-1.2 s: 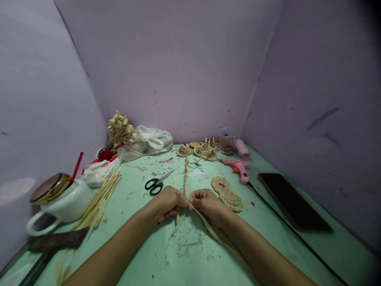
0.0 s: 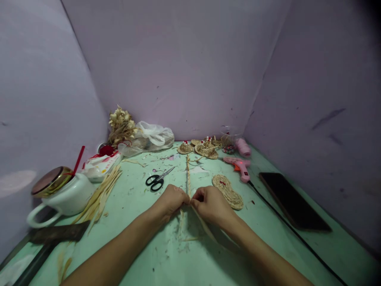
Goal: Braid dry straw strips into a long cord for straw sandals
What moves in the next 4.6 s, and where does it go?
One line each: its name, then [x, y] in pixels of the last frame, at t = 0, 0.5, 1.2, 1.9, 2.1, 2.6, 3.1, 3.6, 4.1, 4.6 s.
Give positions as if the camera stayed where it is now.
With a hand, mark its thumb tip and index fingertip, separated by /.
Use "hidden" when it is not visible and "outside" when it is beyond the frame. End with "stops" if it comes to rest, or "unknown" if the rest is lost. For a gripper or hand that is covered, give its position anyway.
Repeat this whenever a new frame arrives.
bundle of dry straw strips: [98, 199] [98, 199] [98, 199] [98, 199] [98, 199] [98, 199] [103, 198] [107, 197] stops
single dry straw strip: hidden hidden hidden hidden hidden hidden hidden hidden [115, 187] [101, 204]
left hand: [188, 204]/[183, 202] [187, 201]/[186, 202] [186, 205]/[185, 207] [182, 205]/[185, 208] [184, 205]/[185, 207] [141, 169]/[142, 172] unknown
right hand: [193, 202]/[193, 206] [189, 209]/[187, 214] [187, 203]/[187, 206] stops

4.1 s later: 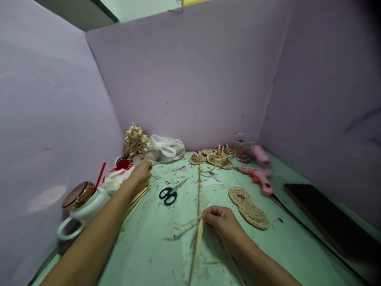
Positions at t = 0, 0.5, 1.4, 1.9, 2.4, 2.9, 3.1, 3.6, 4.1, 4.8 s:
single dry straw strip: [132, 199] [120, 216] [177, 234] [187, 229] [196, 226] [186, 250] [185, 248] hidden hidden hidden
left hand: [148, 173]/[152, 171] [138, 188]/[140, 188] [189, 224]/[183, 229] [188, 219]/[193, 217] [198, 217]/[200, 225] [200, 220]/[200, 226] [198, 219]/[199, 223] [201, 222]/[199, 222] [204, 223]/[201, 220] [201, 221]/[199, 224]

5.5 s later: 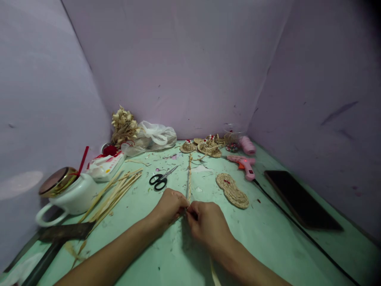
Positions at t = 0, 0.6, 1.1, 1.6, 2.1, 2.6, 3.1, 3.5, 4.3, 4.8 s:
left hand: [188, 208]/[186, 208] [192, 204]/[186, 207] [186, 207]/[183, 215] [193, 241]/[198, 233] [191, 204]/[193, 210] [190, 205]/[189, 209] [189, 209]/[185, 212] [191, 209]/[189, 212] [187, 215]/[183, 225] [189, 208]/[185, 220]
right hand: [190, 214]/[189, 221] [188, 201]/[187, 205] [190, 204]/[189, 209] [190, 205]/[189, 209] [188, 203]/[190, 211] [196, 204]/[193, 207] [196, 210]/[195, 216] [192, 209]/[196, 220] [192, 209]/[194, 210] [190, 211]/[193, 205]

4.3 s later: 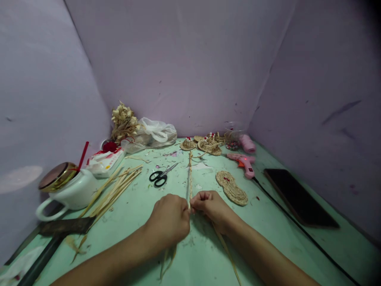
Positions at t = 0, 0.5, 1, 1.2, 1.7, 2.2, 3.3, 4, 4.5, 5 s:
left hand: [187, 211]/[183, 220] [189, 204]/[185, 216] [189, 210]/[188, 213] [187, 210]/[188, 213] [190, 209]/[186, 210] [191, 209]/[187, 213] [192, 209]/[193, 214] [189, 213]/[187, 215] [193, 213]/[190, 214] [189, 214]/[191, 218]
right hand: [192, 205]/[194, 207] [190, 207]/[193, 202] [193, 209]/[192, 210] [197, 210]/[194, 214] [192, 213]/[195, 221] [190, 207]/[191, 212] [191, 211]/[191, 206] [197, 218]/[197, 225] [198, 199]/[200, 205] [191, 211]/[194, 217]

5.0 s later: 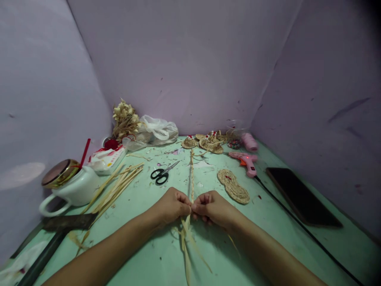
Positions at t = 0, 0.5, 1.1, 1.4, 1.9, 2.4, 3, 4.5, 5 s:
single dry straw strip: hidden hidden hidden hidden hidden hidden hidden [125, 188] [154, 188]
left hand: [190, 212]/[192, 215] [186, 212]/[185, 218] [194, 222]/[189, 232] [196, 208]/[198, 214] [197, 210]/[194, 215] [190, 215]/[188, 218] [191, 215]/[190, 215] unknown
right hand: [192, 209]/[195, 214] [192, 210]/[194, 211] [194, 212]/[195, 210] [195, 212]/[195, 208] [195, 210]/[196, 208] [198, 214]/[198, 218] [195, 206]/[200, 218] [139, 161]/[143, 166] unknown

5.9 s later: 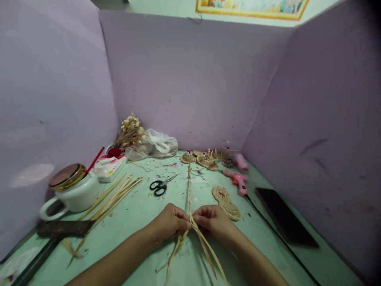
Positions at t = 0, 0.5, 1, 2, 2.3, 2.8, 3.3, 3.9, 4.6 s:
single dry straw strip: [210, 249] [233, 254] [210, 265] [224, 268] [224, 266] [214, 253] hidden hidden [223, 278]
right hand: [192, 217]/[193, 221] [194, 219]/[197, 224] [194, 222]/[192, 227] [202, 236]/[198, 236] [201, 228]/[199, 230] [196, 226]/[191, 227] [193, 234]/[192, 233] [198, 225]/[197, 226] [193, 225]/[194, 226]

